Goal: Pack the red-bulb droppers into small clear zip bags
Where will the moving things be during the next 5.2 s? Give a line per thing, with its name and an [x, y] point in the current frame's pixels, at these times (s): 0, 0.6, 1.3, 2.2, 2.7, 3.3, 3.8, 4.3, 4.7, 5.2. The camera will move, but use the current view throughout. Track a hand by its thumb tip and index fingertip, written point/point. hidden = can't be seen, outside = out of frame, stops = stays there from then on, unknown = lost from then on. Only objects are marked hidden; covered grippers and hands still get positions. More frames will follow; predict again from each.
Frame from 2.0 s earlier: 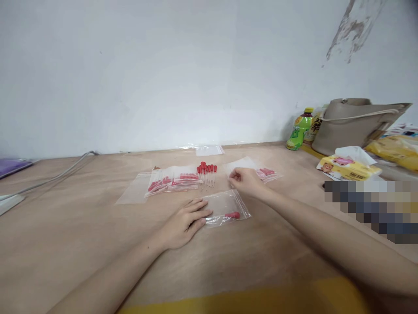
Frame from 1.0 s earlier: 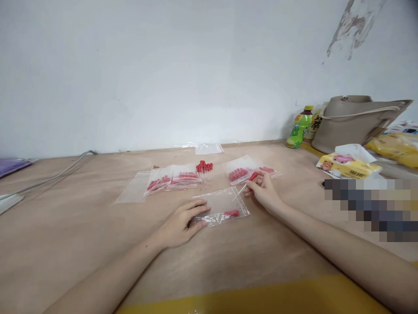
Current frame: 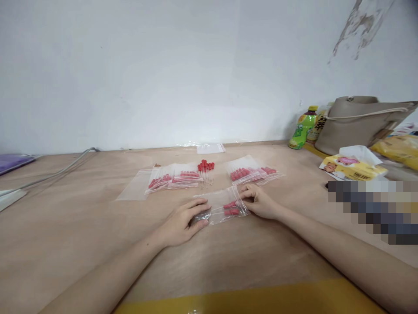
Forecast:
red-bulb dropper: hidden [213, 169] [230, 170] [231, 202] [224, 207] stops
red-bulb dropper: hidden [214, 170] [214, 170] [214, 170] [214, 170] [217, 170] [261, 177] [241, 192] [230, 201] [224, 203]
right hand: [237, 202]/[237, 205] [215, 170]/[217, 166] [231, 173]/[229, 166] [242, 199]/[241, 198] [237, 199]/[239, 203] [219, 174]/[219, 168] [254, 175]/[264, 166] [245, 192]/[243, 189] [241, 198]/[241, 186] [237, 198]/[234, 186]

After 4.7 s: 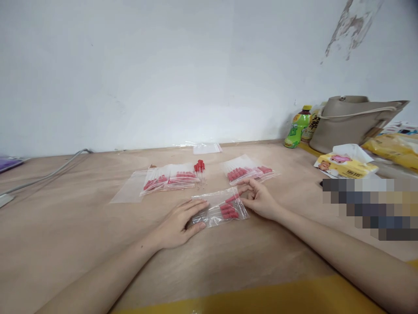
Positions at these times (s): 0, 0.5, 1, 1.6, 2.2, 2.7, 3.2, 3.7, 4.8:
red-bulb dropper: hidden hidden hidden [211, 169] [253, 179] [250, 184] [235, 193] [232, 196] [218, 199]
right hand: [237, 198]/[237, 186] [233, 198]/[230, 186] [216, 173]/[216, 170] [209, 171]/[209, 167] [246, 180]/[257, 168] [247, 182]/[255, 179] [240, 193]/[242, 190] [241, 198]/[240, 194] [232, 198]/[229, 200]

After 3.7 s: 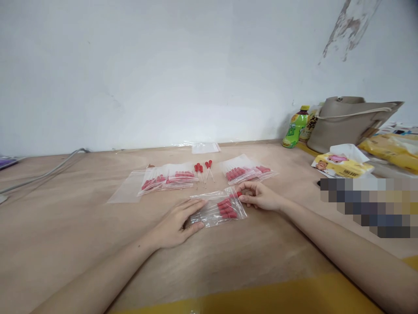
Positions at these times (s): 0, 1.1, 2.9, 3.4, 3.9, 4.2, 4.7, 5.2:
clear zip bag: [219, 207] [218, 207] [230, 169] stops
clear zip bag: [126, 188] [126, 188] [151, 157] [213, 213] [209, 206] stops
red-bulb dropper: [231, 196] [216, 199] hidden hidden hidden hidden hidden hidden
red-bulb dropper: [211, 168] [211, 168] [211, 168] [210, 166] [242, 180] [234, 188] [219, 206] [211, 211]
left hand: [202, 224]/[208, 202] [202, 224]/[210, 204] [131, 176]/[132, 169] [197, 227]/[206, 211] [197, 220]/[203, 204] [197, 221]/[203, 203] [199, 223]/[204, 206] [199, 224]/[205, 206]
right hand: [240, 198]/[238, 194] [230, 198]/[227, 200] [220, 170]/[218, 168] [208, 168]/[213, 156] [237, 178]/[245, 168] [237, 180]/[241, 179] [228, 206]/[227, 205] [221, 206]/[225, 211]

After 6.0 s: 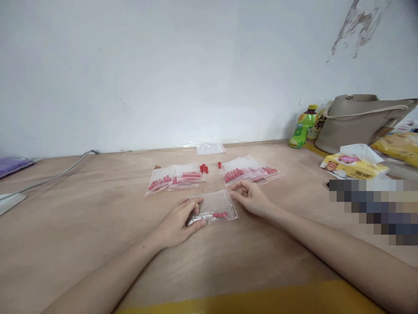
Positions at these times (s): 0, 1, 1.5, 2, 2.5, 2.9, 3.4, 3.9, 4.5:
red-bulb dropper: [220, 169] [249, 172] [234, 199] [234, 207] [216, 211] stops
red-bulb dropper: [204, 172] [204, 172] [204, 172] [204, 172] [204, 172] [204, 172] [209, 170] [245, 177] [251, 182]
left hand: [205, 220]/[198, 218] [203, 221]/[208, 202] stops
right hand: [231, 193]/[233, 191] [245, 171]/[252, 156] [239, 193]/[242, 192] [243, 209]/[239, 205] [232, 208]/[224, 208] [233, 186]/[230, 187] [206, 170]/[209, 170] [242, 176]/[246, 163] [249, 179]/[261, 176]

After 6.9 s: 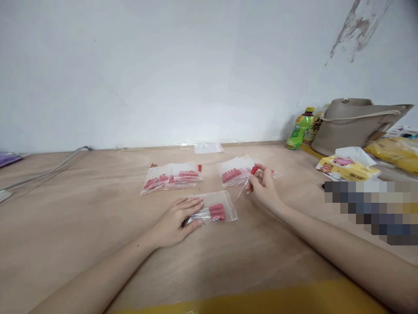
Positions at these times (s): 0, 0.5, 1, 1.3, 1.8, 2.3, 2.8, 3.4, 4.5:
red-bulb dropper: [250, 176] [232, 194] [219, 202] [211, 204] [212, 207] stops
red-bulb dropper: [200, 173] [200, 173] [200, 173] [200, 173] [200, 173] [210, 162] [250, 184] [239, 191] [222, 201]
right hand: [249, 175]/[254, 166] [236, 195]/[240, 191] [227, 198]/[224, 199] [227, 199]/[224, 202] [204, 169]/[205, 169] [208, 158]/[210, 154] [249, 178]/[256, 179] [244, 187]/[248, 185] [231, 199]/[231, 199]

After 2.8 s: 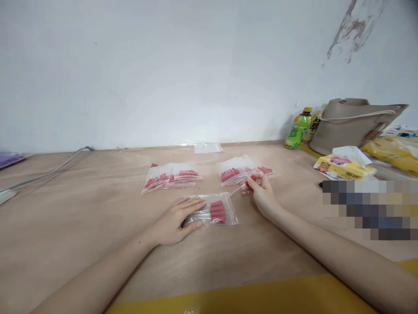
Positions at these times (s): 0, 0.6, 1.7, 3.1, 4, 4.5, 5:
red-bulb dropper: [248, 182] [237, 189] [220, 199] [211, 200] hidden hidden hidden
stack of bagged droppers: [172, 176] [172, 176] [172, 176] [172, 176] [172, 176] [174, 175] [195, 173]
right hand: [247, 177]/[254, 177] [242, 186]/[247, 184] [229, 197]/[230, 197] [222, 197]/[217, 188] [228, 183]/[223, 182] [211, 214]/[214, 203] unknown

